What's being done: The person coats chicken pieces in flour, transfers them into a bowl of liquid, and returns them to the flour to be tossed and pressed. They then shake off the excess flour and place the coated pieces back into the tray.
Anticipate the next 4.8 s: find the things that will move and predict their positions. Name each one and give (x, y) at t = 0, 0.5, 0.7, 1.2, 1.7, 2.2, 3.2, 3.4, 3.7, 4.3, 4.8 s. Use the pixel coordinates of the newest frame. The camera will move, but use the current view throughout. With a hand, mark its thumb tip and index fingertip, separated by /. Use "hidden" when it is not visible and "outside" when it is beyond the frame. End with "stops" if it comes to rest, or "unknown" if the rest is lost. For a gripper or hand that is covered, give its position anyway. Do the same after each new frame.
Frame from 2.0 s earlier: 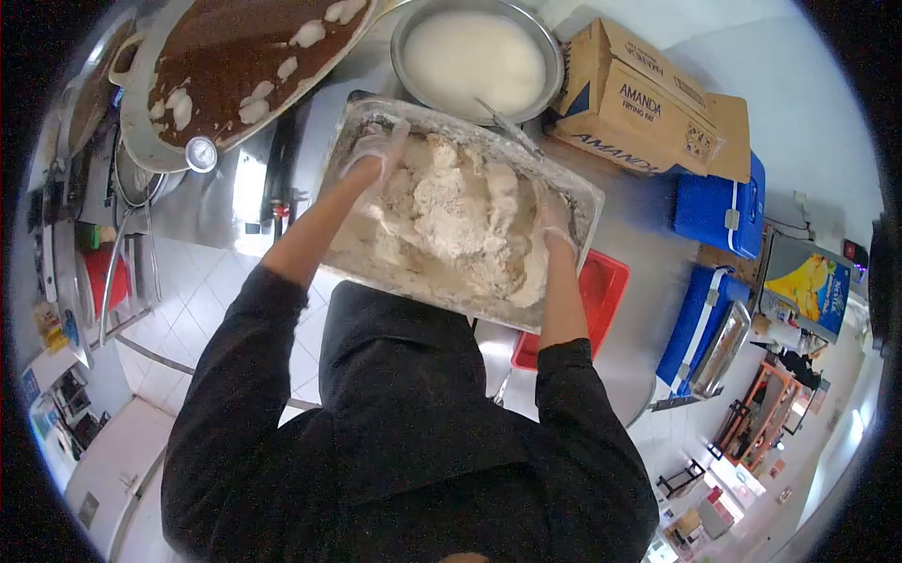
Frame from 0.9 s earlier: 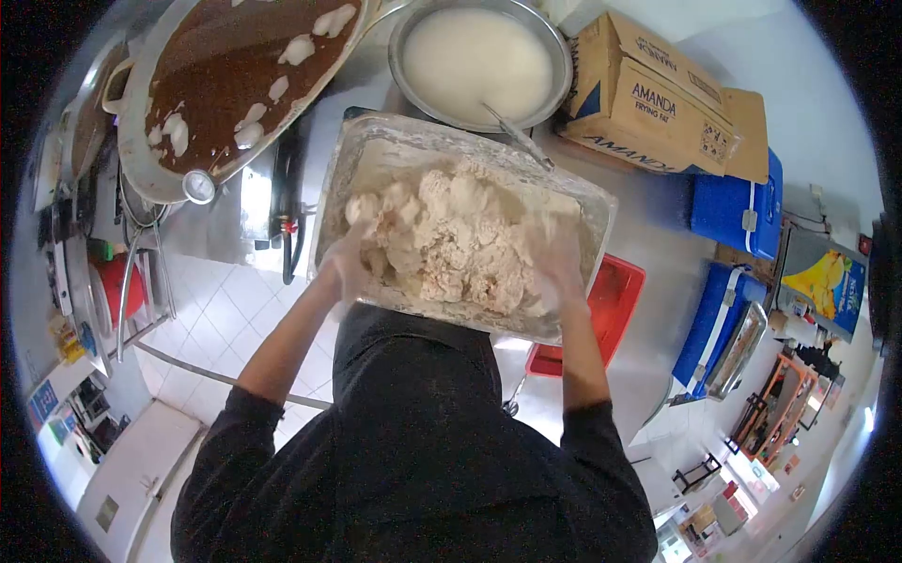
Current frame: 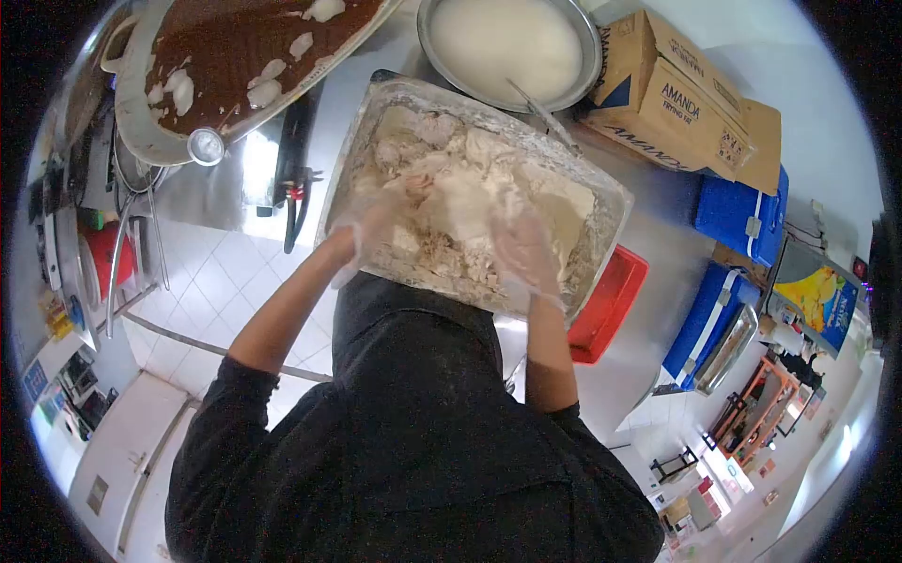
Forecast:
pile of flour-coated chicken pieces: (454, 208) (465, 207) (473, 206) (475, 213) (472, 202) (477, 221) (450, 205) (450, 204) (459, 204) (476, 209) (488, 219)
left hand: (409, 216)/(418, 193) (479, 197)/(480, 207) (484, 228)/(483, 211) (455, 201)/(440, 167) (456, 116)/(470, 122) (386, 221)/(375, 203) (377, 168)/(376, 154) (388, 180)/(385, 179) (441, 127)/(430, 129) (461, 125)/(443, 120) (454, 147)/(460, 135)
right hand: (496, 204)/(512, 212) (497, 200)/(516, 185) (517, 197)/(534, 171) (528, 223)/(535, 199) (507, 146)/(501, 141) (403, 238)/(396, 221) (488, 170)/(505, 169) (503, 152)/(516, 160) (463, 161)/(466, 133) (551, 188)/(561, 170) (548, 205)/(555, 183)

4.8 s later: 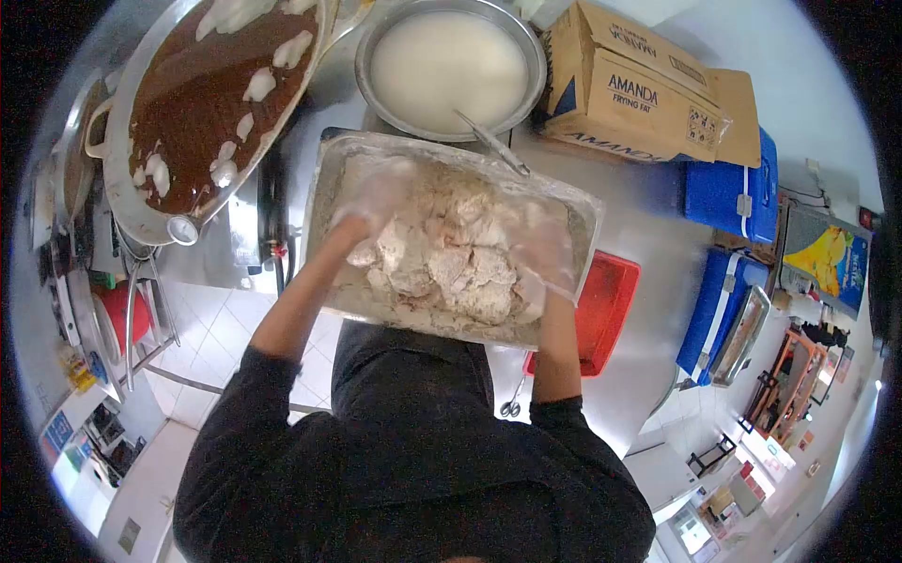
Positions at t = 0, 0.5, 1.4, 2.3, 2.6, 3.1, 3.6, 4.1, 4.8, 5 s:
pile of flour-coated chicken pieces: (451, 253) (442, 252) (443, 242) (457, 242) (451, 246) (460, 241) (463, 241) (455, 240) (431, 240) (421, 240)
left hand: (406, 190)/(412, 176) (417, 231)/(414, 241) (384, 194)/(380, 170) (451, 182)/(458, 179) (479, 208)/(477, 205) (420, 187)/(414, 171) (501, 194)/(495, 188) (399, 269)/(397, 244) (426, 252)/(423, 251) (427, 272)/(426, 251)
right hand: (510, 229)/(516, 205) (508, 252)/(510, 230) (498, 266)/(507, 259) (508, 278)/(518, 266) (482, 239)/(482, 233) (511, 245)/(521, 230) (506, 212)/(516, 208) (518, 288)/(531, 259) (451, 246)/(468, 219) (433, 260)/(449, 226)

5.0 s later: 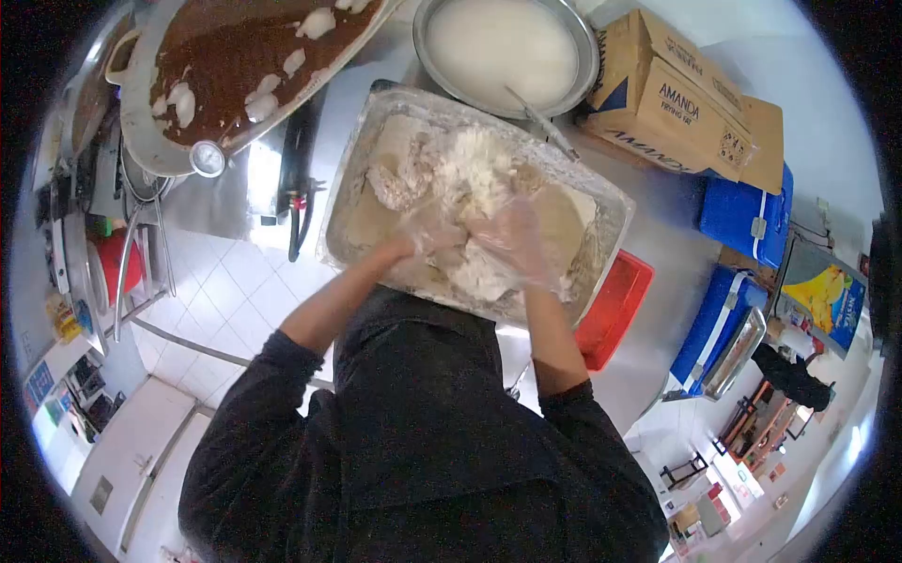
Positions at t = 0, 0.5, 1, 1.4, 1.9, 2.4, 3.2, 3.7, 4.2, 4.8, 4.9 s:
pile of flour-coated chicken pieces: (459, 208) (465, 211) (464, 219) (451, 216) (465, 224) (465, 214) (470, 220) (467, 229) (470, 217) (473, 220) (478, 227)
left hand: (462, 241)/(460, 221) (460, 119)/(455, 120) (412, 205)/(405, 191) (400, 183)/(408, 190) (454, 178)/(456, 166) (412, 157)/(401, 150) (397, 214)/(379, 192) (484, 172)/(475, 174) (445, 126)/(429, 128) (406, 225)/(399, 211) (407, 221)/(404, 222)
right hand: (470, 229)/(490, 198) (523, 164)/(529, 156) (433, 229)/(440, 212) (495, 191)/(501, 186) (513, 214)/(525, 203) (509, 163)/(529, 176) (517, 237)/(522, 216) (469, 189)/(486, 187) (520, 158)/(528, 168) (539, 236)/(540, 217) (547, 214)/(556, 209)

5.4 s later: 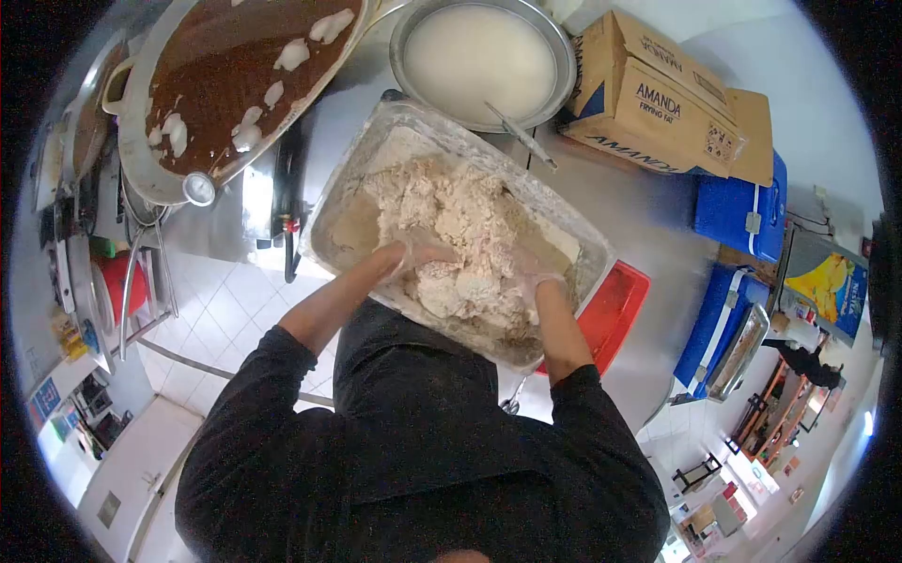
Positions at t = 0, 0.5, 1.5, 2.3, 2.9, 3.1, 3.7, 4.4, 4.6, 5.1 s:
pile of flour-coated chicken pieces: (462, 242) (452, 229) (451, 232) (458, 228) (454, 231) (452, 229) (463, 243) (474, 224) (467, 224) (464, 230)
left hand: (457, 260)/(441, 255) (415, 261)/(416, 241) (382, 243)/(380, 218) (432, 217)/(447, 186) (468, 155)/(465, 151) (435, 236)/(437, 210) (443, 237)/(445, 227) (405, 235)/(412, 218) (409, 172)/(421, 158) (486, 190)/(487, 176)
right hand: (496, 242)/(503, 229) (483, 268)/(495, 235) (504, 265)/(521, 245) (456, 248)/(477, 215) (484, 197)/(488, 177) (458, 265)/(464, 232) (518, 289)/(530, 285) (477, 260)/(484, 227) (536, 242)/(540, 223) (494, 205)/(498, 193)

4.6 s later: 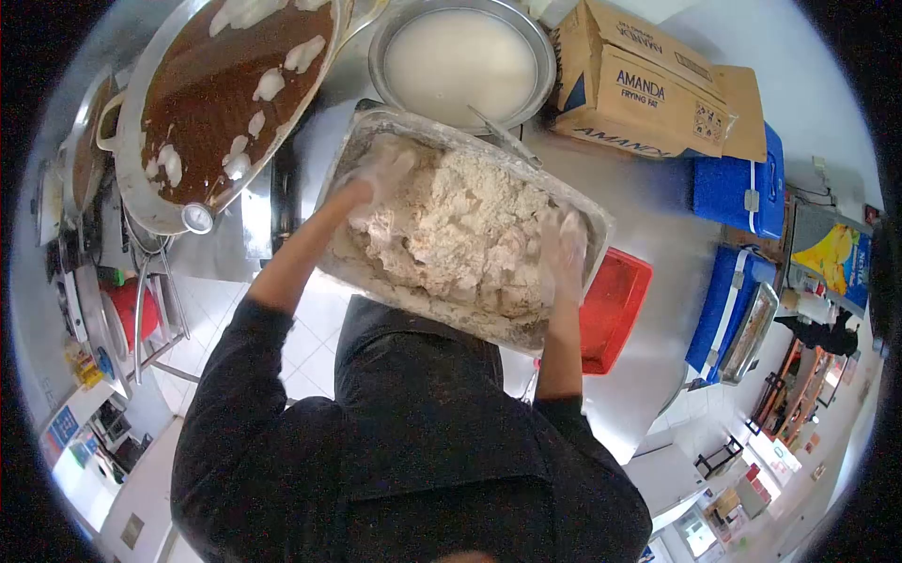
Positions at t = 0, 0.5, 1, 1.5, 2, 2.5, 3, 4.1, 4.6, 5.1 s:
pile of flour-coated chicken pieces: (459, 228) (458, 234) (448, 233) (448, 240) (435, 225) (447, 233) (461, 240) (462, 227) (457, 230) (451, 240)
left hand: (399, 181)/(410, 167) (476, 192)/(476, 178) (387, 238)/(375, 222) (428, 211)/(433, 209) (387, 209)/(376, 184) (460, 170)/(449, 161) (372, 209)/(374, 189) (433, 154)/(431, 145) (449, 230)/(454, 201) (399, 241)/(396, 218)
right hand: (529, 240)/(532, 221) (485, 207)/(489, 194) (499, 252)/(513, 228) (444, 229)/(452, 219) (469, 236)/(468, 223) (489, 184)/(506, 171) (531, 244)/(533, 234) (552, 202)/(556, 211) (458, 233)/(474, 201) (497, 195)/(513, 203)

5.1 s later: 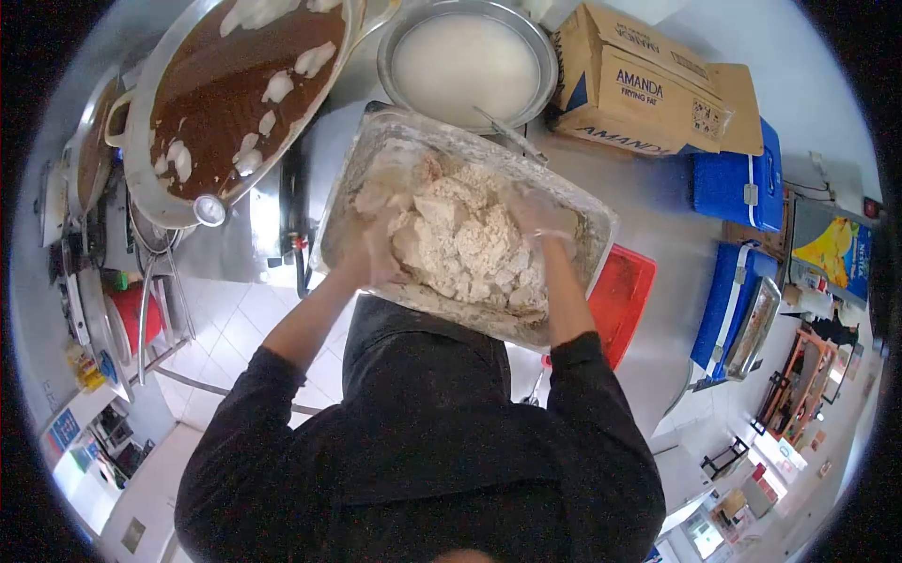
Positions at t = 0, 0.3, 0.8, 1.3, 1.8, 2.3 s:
left hand: (409, 238)/(405, 216) (451, 200)/(461, 210) (442, 251)/(433, 242) (407, 204)/(397, 207) (473, 214)/(465, 212) (394, 239)/(389, 222)
right hand: (505, 191)/(520, 200) (466, 206)/(478, 206) (449, 243)/(456, 230) (537, 221)/(546, 214) (491, 244)/(502, 225) (526, 260)/(540, 247)

